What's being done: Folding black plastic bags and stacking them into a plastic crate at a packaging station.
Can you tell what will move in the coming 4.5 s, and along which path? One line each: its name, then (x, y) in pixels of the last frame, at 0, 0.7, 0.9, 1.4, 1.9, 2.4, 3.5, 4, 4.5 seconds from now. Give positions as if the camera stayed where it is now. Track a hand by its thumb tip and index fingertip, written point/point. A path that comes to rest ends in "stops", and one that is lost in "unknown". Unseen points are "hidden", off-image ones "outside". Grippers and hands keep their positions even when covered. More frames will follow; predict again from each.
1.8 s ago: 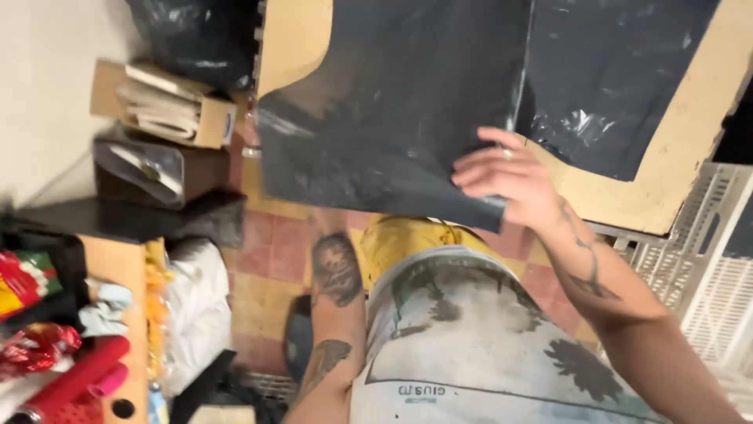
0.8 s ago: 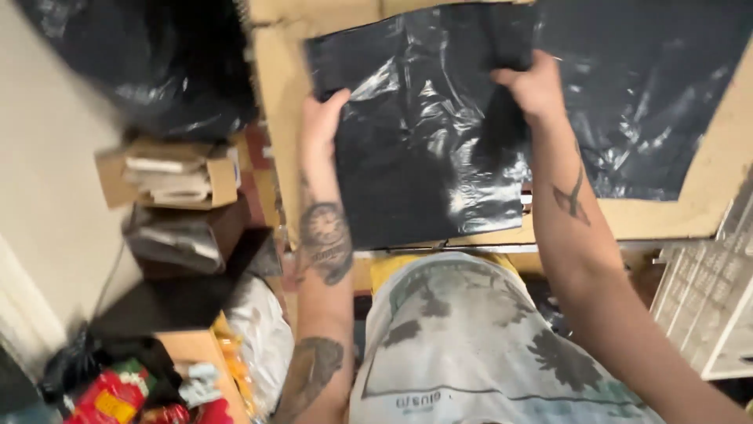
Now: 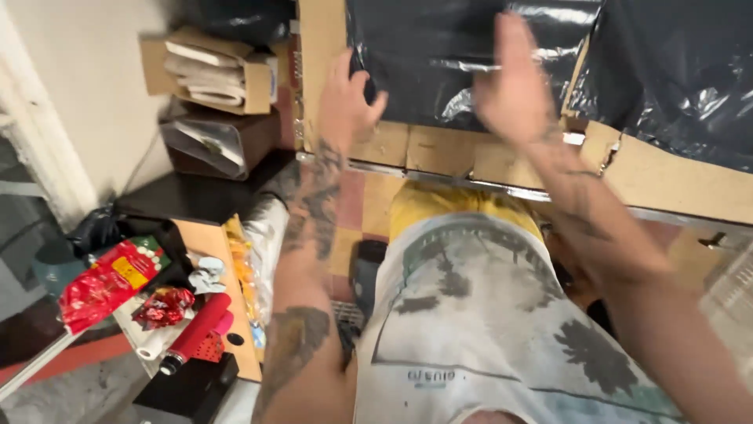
black plastic bag: (465, 61) (491, 70) (493, 60) (503, 67) (499, 70) (446, 75) stops
black plastic bag: (673, 73) (673, 73) (673, 73) (673, 73) (673, 73) (673, 73) outside outside (700, 62)
left hand: (380, 95)/(365, 83) (489, 145)/(502, 127) (510, 143)/(522, 119) (435, 131)/(448, 111) (489, 116)/(451, 81) (484, 97)/(479, 73) outside outside outside
right hand: (484, 78)/(499, 29) (514, 114)/(520, 100) (537, 140)/(536, 127) (472, 60)/(457, 10) (477, 65)/(490, 4) (549, 215)/(552, 199) outside outside outside

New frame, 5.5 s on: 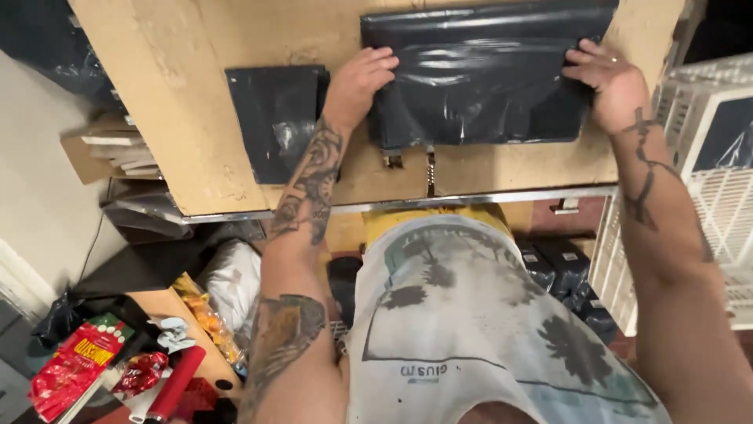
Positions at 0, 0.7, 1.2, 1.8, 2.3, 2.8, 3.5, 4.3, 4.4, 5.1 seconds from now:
black plastic bag: (277, 122) (277, 122) (277, 122) (277, 122) (311, 111) (265, 115) hidden hidden hidden hidden
black plastic bag: (482, 77) (494, 53) (494, 81) (517, 81) (507, 89) (382, 155) (321, 105) (314, 109) (311, 103) (322, 119)
left hand: (383, 77)/(389, 78) (431, 105)/(368, 75) (504, 152)/(498, 144) (486, 127)/(464, 94) (286, 67)/(279, 76) (295, 162)/(276, 120) (317, 118)/(277, 85) (309, 141)/(252, 94) (309, 140)/(251, 94) (311, 101)/(303, 82)
right hand: (584, 88)/(565, 74) (443, 36)/outside (486, 92)/(505, 72) (484, 66)/(487, 15) (543, 63)/(546, 39) (428, 138)/(440, 124) (325, 110)/(310, 64) (283, 132)/(285, 62) (295, 124)/(300, 55) (336, 103)/(352, 58)

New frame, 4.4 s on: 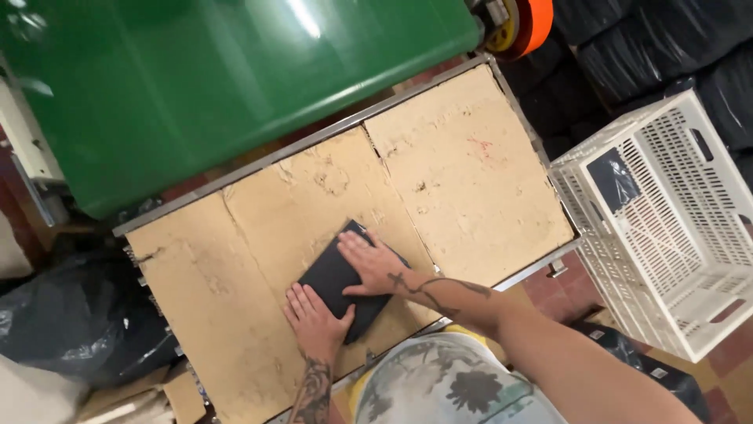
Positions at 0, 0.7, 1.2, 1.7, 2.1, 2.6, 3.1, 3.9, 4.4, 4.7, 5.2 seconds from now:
black plastic bag: (347, 280) (357, 290) (491, 241) (734, 217) (595, 187) (620, 189) stops
left hand: (355, 307)/(306, 287) (349, 277)/(338, 267) (512, 263)/(504, 249) (483, 273)/(475, 267) (429, 347)/(423, 348) (342, 362)/(332, 365) (337, 333)/(306, 325) (339, 346)/(286, 339) (285, 312)/(277, 316) (273, 231)/(276, 229) (221, 215)/(242, 189)
right hand: (345, 296)/(338, 247) (369, 270)/(371, 237) (513, 269)/(506, 231) (749, 220)/(747, 200) (603, 210)/(601, 218) (630, 192)/(630, 194) (495, 266)/(511, 213) (496, 267)/(511, 218) (485, 215)/(491, 204) (412, 153)/(410, 155) (414, 90)/(393, 106)

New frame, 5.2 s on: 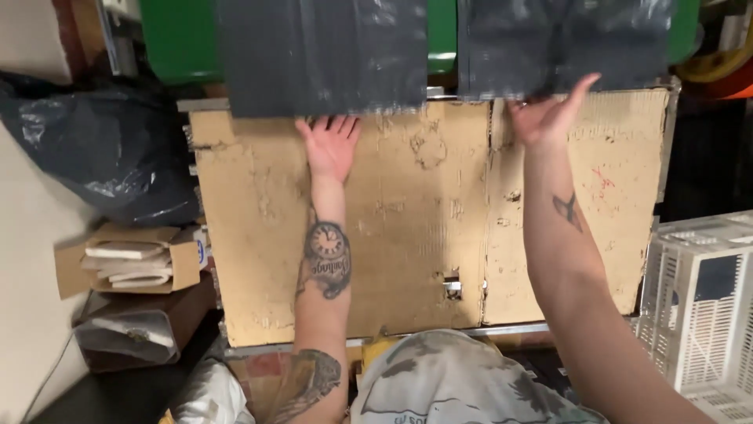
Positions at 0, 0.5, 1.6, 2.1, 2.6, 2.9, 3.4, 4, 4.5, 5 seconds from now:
black plastic bag: (324, 57) (337, 143) (400, 245) (389, 221) (397, 239) (393, 241) (390, 244) (397, 236) (402, 234) (411, 245)
black plastic bag: (565, 47) (516, 268) stops
left hand: (297, 122)/(328, 101) (371, 212)/(351, 195) (317, 242)/(306, 241) (305, 232)/(296, 225) (316, 278)/(324, 273) (386, 239)/(371, 215) (351, 297)/(307, 292) (424, 304)/(422, 291) (414, 287)/(382, 267) (375, 270)/(369, 265)
right hand: (594, 79)/(543, 80) (513, 271)/(507, 265) (451, 211)/(466, 194) (440, 189)/(462, 161) (479, 245)/(450, 237) (397, 241)/(394, 214) (331, 248)/(353, 221) (427, 289)/(433, 285) (371, 253)/(342, 231) (385, 254)/(370, 225)

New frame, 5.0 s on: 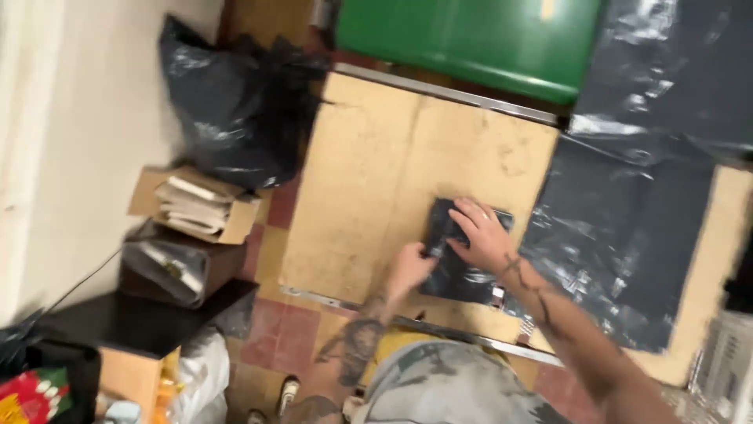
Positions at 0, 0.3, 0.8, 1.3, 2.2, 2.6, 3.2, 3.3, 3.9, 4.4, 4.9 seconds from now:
black plastic bag: (467, 251) (404, 223) stops
black plastic bag: (618, 241) (618, 241) (583, 252) (665, 264) outside (582, 250) (613, 241) (606, 258) (595, 280) (597, 277) (612, 280)
left hand: (434, 258)/(428, 254) (416, 218)/(407, 204) (581, 307)/(601, 292) (575, 372)/(609, 324) outside/(629, 422) (535, 193)/(525, 196) (549, 197)/(554, 190) (526, 209)/(543, 213) (529, 266)/(504, 247) (607, 324)/(607, 318) (575, 304)/(556, 273)
right hand: (451, 243)/(449, 211) (513, 332)/(514, 322) (544, 385)/(546, 374) (629, 325)/(617, 325) outside (650, 243)/(656, 252) (694, 251)/(706, 244) (685, 274)/(683, 270) unknown

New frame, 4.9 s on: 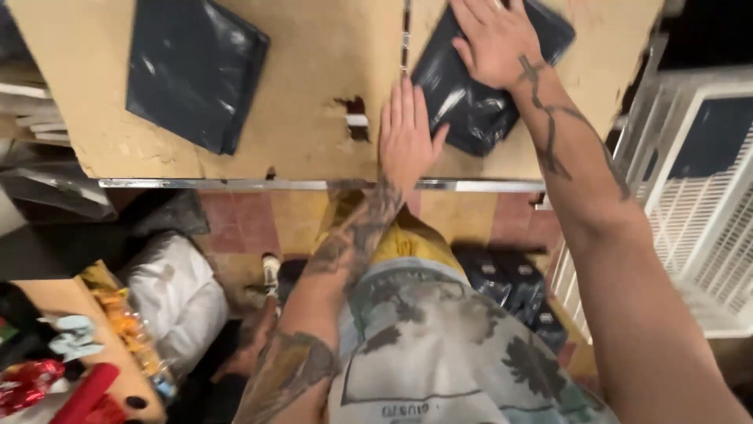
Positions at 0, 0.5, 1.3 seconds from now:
black plastic bag: (488, 77) (474, 86) (175, 81)
left hand: (450, 124)/(420, 88) (423, 113)/(412, 80) (167, 106)/(112, 81)
right hand: (455, 35)/outside (518, 61)/(527, 51) (187, 54)/(174, 16)

